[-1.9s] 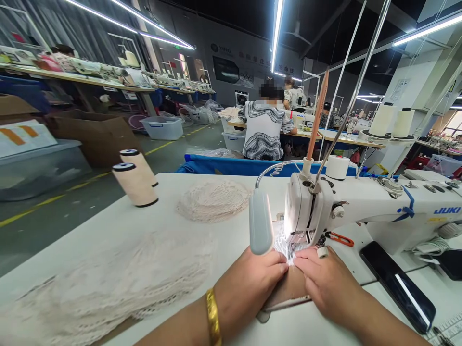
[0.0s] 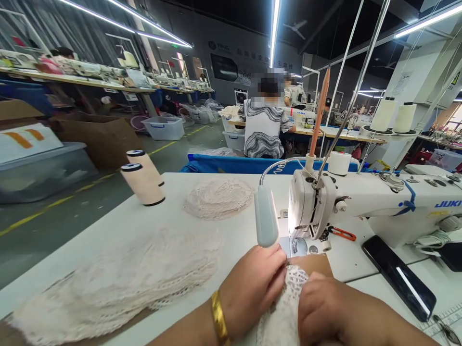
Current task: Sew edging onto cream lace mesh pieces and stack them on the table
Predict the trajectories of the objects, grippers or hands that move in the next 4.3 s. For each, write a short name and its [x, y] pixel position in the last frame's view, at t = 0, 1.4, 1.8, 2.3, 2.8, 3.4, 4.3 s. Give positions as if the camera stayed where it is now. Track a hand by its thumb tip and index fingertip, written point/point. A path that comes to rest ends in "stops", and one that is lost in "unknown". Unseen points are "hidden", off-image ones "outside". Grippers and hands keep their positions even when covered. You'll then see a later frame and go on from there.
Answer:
cream lace mesh piece: [286, 308] [301, 303] [311, 314] [303, 306] [305, 287] [304, 280] [297, 259]
left hand: [282, 263]/[279, 278] [294, 282]/[296, 293] [291, 275]/[287, 285] [293, 273]/[290, 286] [289, 273]/[297, 268] [290, 270]/[298, 267] [289, 269]/[292, 283]
right hand: [306, 338]/outside [308, 289]/[309, 292] [302, 267]/[305, 271] [304, 273]/[303, 280] [306, 263]/[302, 269] [305, 264]/[300, 265] [296, 288]/[301, 289]

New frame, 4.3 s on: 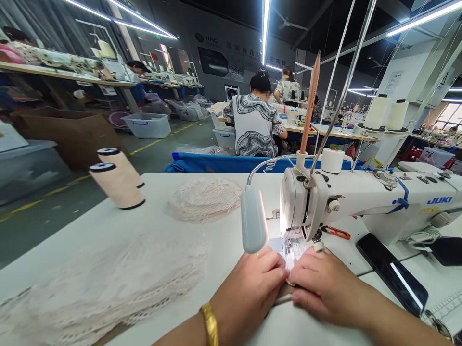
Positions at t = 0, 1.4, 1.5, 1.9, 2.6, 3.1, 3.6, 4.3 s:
cream lace mesh piece: [290, 261] [283, 250] [282, 250] [287, 250] [280, 259] [281, 258] [277, 256] [278, 254]
left hand: [281, 272]/[285, 287] [278, 260]/[284, 272] [277, 259]/[282, 272] [273, 242]/[275, 244] [277, 287]/[284, 299] [271, 274]/[282, 286] [271, 281]/[283, 297] [272, 282]/[288, 287]
right hand: [290, 292]/[295, 292] [294, 272]/[289, 267] [295, 270]/[288, 261] [299, 269]/[291, 265] [301, 282]/[293, 288] [306, 272]/[298, 278] [304, 277]/[292, 276] [306, 270]/[302, 278]

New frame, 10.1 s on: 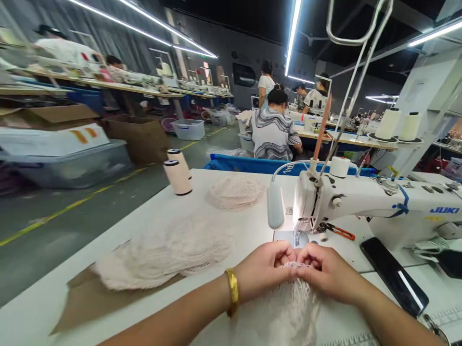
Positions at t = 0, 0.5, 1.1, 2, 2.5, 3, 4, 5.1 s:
cream lace mesh piece: [292, 303] [298, 286] [298, 289] [299, 284] [300, 282] [299, 271] [296, 251] [295, 244]
left hand: [302, 270]/[288, 270] [292, 260]/[293, 272] [293, 257]/[282, 271] [290, 259]/[297, 259] [291, 258]/[299, 256] [287, 288]/[298, 265] [294, 262]/[290, 278] [299, 244]/[289, 264]
right hand: [293, 274]/[299, 269] [294, 269]/[295, 260] [301, 259]/[301, 265] [306, 256]/[304, 264] [308, 254]/[304, 258] [302, 268]/[304, 265] [303, 255]/[304, 266] [305, 252]/[297, 252]

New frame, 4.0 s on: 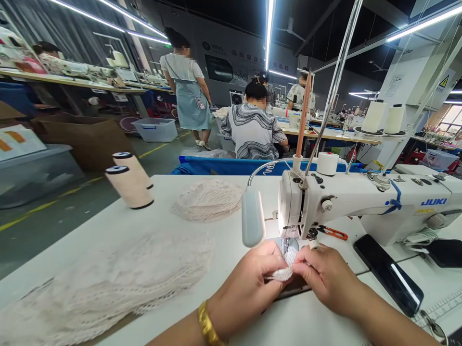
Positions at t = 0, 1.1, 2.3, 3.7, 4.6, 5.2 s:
cream lace mesh piece: [286, 262] [284, 253] [281, 252] [282, 280] [289, 274] [284, 257]
left hand: [284, 276]/[280, 296] [288, 254]/[278, 278] [272, 275]/[287, 283] [269, 268]/[268, 283] [276, 272]/[283, 280] [275, 283]/[286, 297]
right hand: [294, 267]/[296, 279] [296, 261]/[287, 263] [304, 275]/[297, 283] [307, 271]/[303, 280] [308, 274]/[296, 279] [305, 279]/[298, 288]

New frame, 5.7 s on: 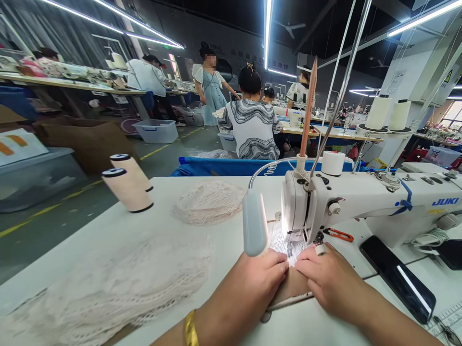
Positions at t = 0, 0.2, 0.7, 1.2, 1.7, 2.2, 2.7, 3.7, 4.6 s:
cream lace mesh piece: [286, 246] [284, 240] [279, 231] [269, 284] [273, 300] [272, 306] [273, 304] [273, 308] [270, 290]
left hand: [277, 272]/[289, 278] [280, 263]/[289, 269] [278, 266]/[282, 249] [269, 256]/[273, 264] [272, 281]/[269, 284] [287, 277]/[280, 275] [288, 275]/[283, 275] [290, 279]/[271, 280] [290, 269]/[287, 284]
right hand: [310, 276]/[300, 281] [313, 272]/[298, 272] [315, 271]/[302, 275] [288, 283]/[274, 283] [292, 299]/[288, 311] [293, 276]/[295, 277] [298, 277]/[293, 272] [299, 280]/[292, 276] [290, 279]/[290, 273]

